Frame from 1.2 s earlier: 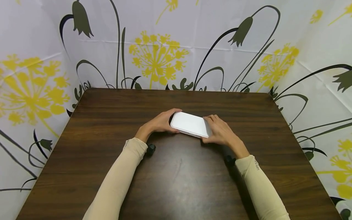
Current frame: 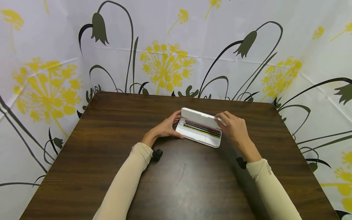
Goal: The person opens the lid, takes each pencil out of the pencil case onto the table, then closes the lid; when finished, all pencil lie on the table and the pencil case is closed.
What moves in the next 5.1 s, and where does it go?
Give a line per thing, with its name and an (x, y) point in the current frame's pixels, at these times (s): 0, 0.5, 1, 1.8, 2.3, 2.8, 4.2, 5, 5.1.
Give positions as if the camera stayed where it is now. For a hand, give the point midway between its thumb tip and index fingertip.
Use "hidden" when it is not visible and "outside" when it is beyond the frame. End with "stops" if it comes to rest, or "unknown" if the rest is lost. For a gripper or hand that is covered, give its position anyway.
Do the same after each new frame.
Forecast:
black pencil: hidden hidden hidden (202, 128) (202, 128) (204, 124) (204, 159) stops
right hand: (208, 119) (210, 109) (200, 129) (198, 131) (199, 131) (203, 128) (203, 160) (201, 131) (201, 132)

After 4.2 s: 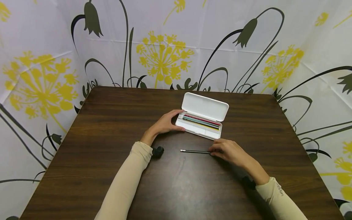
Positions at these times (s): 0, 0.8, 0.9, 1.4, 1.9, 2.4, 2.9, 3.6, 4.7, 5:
black pencil: (202, 124) (201, 123) (201, 123) (202, 122) (203, 117) (203, 128) (203, 141) (204, 149) stops
right hand: (203, 153) (200, 124) (200, 125) (200, 124) (205, 122) (207, 132) (209, 143) (207, 150) (200, 124) (201, 125)

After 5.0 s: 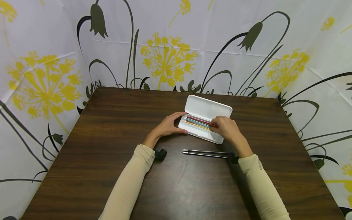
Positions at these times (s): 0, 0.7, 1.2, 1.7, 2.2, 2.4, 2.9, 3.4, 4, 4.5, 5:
green pencil: (203, 124) (203, 125) (205, 121) (203, 138) (206, 144) (206, 147) stops
red pencil: hidden hidden hidden hidden hidden hidden (204, 121) (204, 121) (204, 122) (204, 122) (207, 134)
right hand: (204, 127) (202, 128) (205, 126) (208, 139) (211, 146) (210, 148) (209, 149) (208, 128) (202, 125) (204, 125) (211, 136)

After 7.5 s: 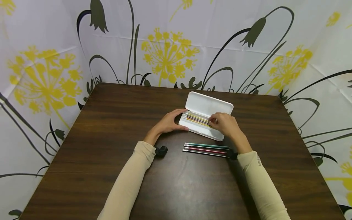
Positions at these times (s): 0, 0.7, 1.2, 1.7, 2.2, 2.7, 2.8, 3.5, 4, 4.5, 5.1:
black pencil: (203, 121) (203, 120) (205, 118) (205, 135) (207, 148) (207, 149) (207, 149) (208, 152) stops
right hand: (202, 122) (201, 123) (205, 121) (207, 138) (210, 152) (209, 152) (209, 153) (211, 133) (203, 124) (202, 124) (208, 124)

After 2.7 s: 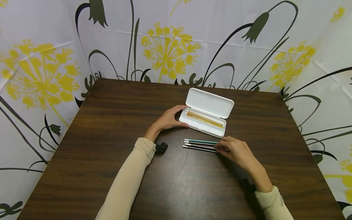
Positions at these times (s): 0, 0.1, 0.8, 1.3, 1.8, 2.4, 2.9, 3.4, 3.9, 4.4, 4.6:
yellow pencil: (205, 117) (205, 117) (205, 117) (204, 118) (204, 118) (206, 115) (207, 131) (207, 150) (207, 154) stops
right hand: (209, 149) (209, 149) (212, 130) (203, 120) (203, 121) (208, 120) (211, 134) (212, 153) (210, 156) (211, 128) (207, 122)

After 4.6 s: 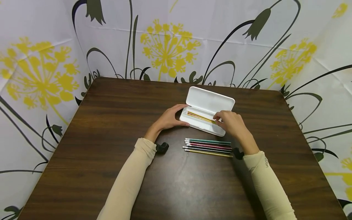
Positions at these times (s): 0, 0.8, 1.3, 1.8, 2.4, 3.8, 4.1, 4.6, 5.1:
yellow pencil: (205, 118) (205, 117) (208, 115) (207, 133) (206, 156) stops
right hand: (207, 121) (205, 121) (215, 122) (215, 139) (212, 158) (206, 121) (206, 122) (213, 120) (216, 126)

